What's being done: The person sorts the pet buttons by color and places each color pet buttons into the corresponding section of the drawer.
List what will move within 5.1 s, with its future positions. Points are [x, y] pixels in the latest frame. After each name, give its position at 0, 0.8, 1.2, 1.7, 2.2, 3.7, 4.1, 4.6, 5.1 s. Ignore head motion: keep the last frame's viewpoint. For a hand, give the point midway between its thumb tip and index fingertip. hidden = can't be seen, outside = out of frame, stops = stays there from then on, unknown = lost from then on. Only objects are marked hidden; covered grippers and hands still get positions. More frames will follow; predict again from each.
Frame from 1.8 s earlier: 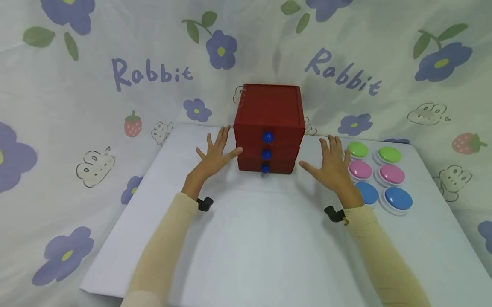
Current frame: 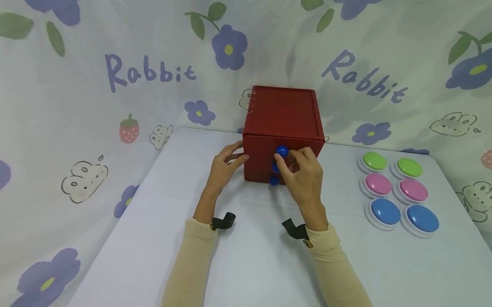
red drawer with blue knob: [283, 148] [282, 155] [281, 157] [282, 160] [281, 163] [281, 169] [281, 171] [281, 173] [282, 175]
right hand: [273, 158] [272, 170] [272, 176] [272, 181] [272, 185] [273, 200] [273, 203] [273, 206] [281, 228]

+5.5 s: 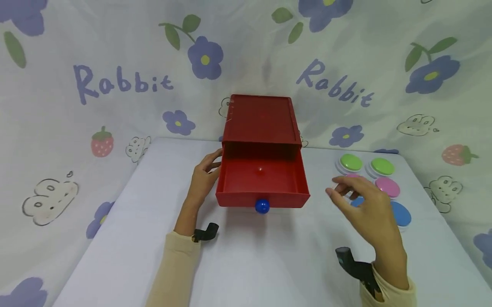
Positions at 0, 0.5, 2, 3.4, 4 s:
blue pet button: [359, 204] [359, 204] [362, 207] [343, 168] [306, 166]
right hand: [323, 190] [353, 198] [363, 209] [343, 173] [307, 168]

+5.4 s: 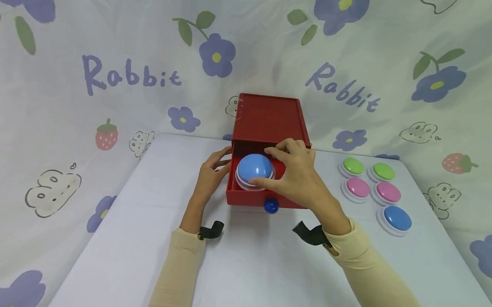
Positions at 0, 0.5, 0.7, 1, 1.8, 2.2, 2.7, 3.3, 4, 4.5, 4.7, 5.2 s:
blue pet button: [396, 220] [396, 220] [396, 220] [396, 220] [396, 220] [396, 220] [407, 218] [406, 219] [401, 207] [379, 184] [368, 176] [325, 162]
right hand: [253, 167] [303, 167] [321, 176] [341, 186] [384, 207] [397, 216] [398, 219] [400, 223] [393, 216] [369, 194] [357, 185] [317, 165]

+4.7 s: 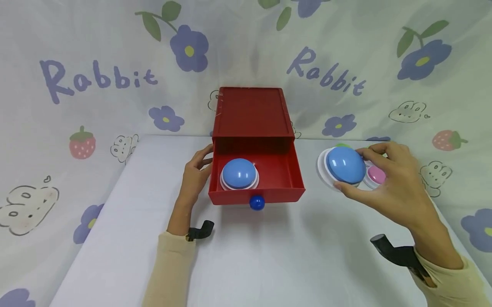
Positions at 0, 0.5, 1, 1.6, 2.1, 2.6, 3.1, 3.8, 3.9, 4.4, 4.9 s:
red drawer with blue knob: [262, 177] [262, 177] [262, 177] [262, 177] [262, 177] [262, 177] [255, 179] [255, 173] [255, 172] [254, 164] [254, 158]
blue pet button: [239, 175] [239, 175] [239, 175] [239, 175] [239, 175] [239, 175] [239, 175] [235, 162] [235, 161] [235, 153] [235, 146]
blue pet button: [344, 167] [299, 156] [279, 159] [273, 175] [273, 175] [273, 175] [273, 175] [272, 163] [272, 162] [271, 152] [270, 145]
right hand: [341, 175] [297, 158] [276, 161] [282, 161] [281, 198] [251, 214] [250, 206] [250, 195] [249, 194] [249, 182] [248, 172]

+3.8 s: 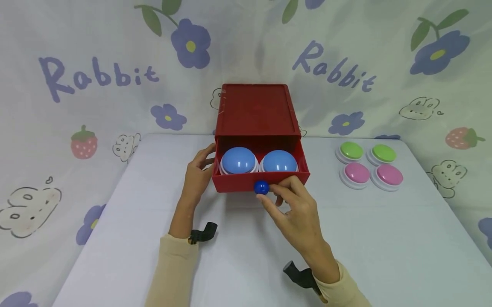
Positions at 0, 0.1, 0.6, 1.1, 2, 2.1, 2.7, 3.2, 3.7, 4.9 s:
red drawer with blue knob: [261, 175] [260, 174] [260, 165] [260, 158] [258, 146] stops
red drawer with blue knob: hidden hidden hidden [256, 166] [256, 166] [256, 166] [255, 163] [256, 169] [257, 173] [258, 181]
blue pet button: [239, 162] [239, 161] [239, 152] [240, 145] hidden hidden hidden hidden hidden hidden
blue pet button: [279, 164] [279, 163] [277, 152] [276, 145] hidden hidden hidden hidden hidden hidden
right hand: [255, 197] [254, 197] [254, 184] [253, 172] [252, 156] [253, 157] [248, 175] [249, 183] [249, 191] [251, 203]

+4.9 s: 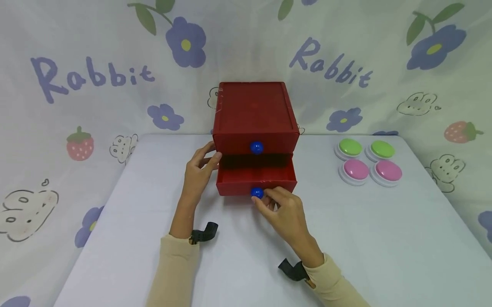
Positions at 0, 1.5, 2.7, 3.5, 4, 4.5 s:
red drawer with blue knob: [256, 179] [255, 188] stops
pink pet button: [355, 171] [355, 171] [355, 171] [355, 171] [348, 166] [329, 165]
right hand: [249, 202] [249, 223] [344, 173] [353, 176] [345, 171] [327, 172]

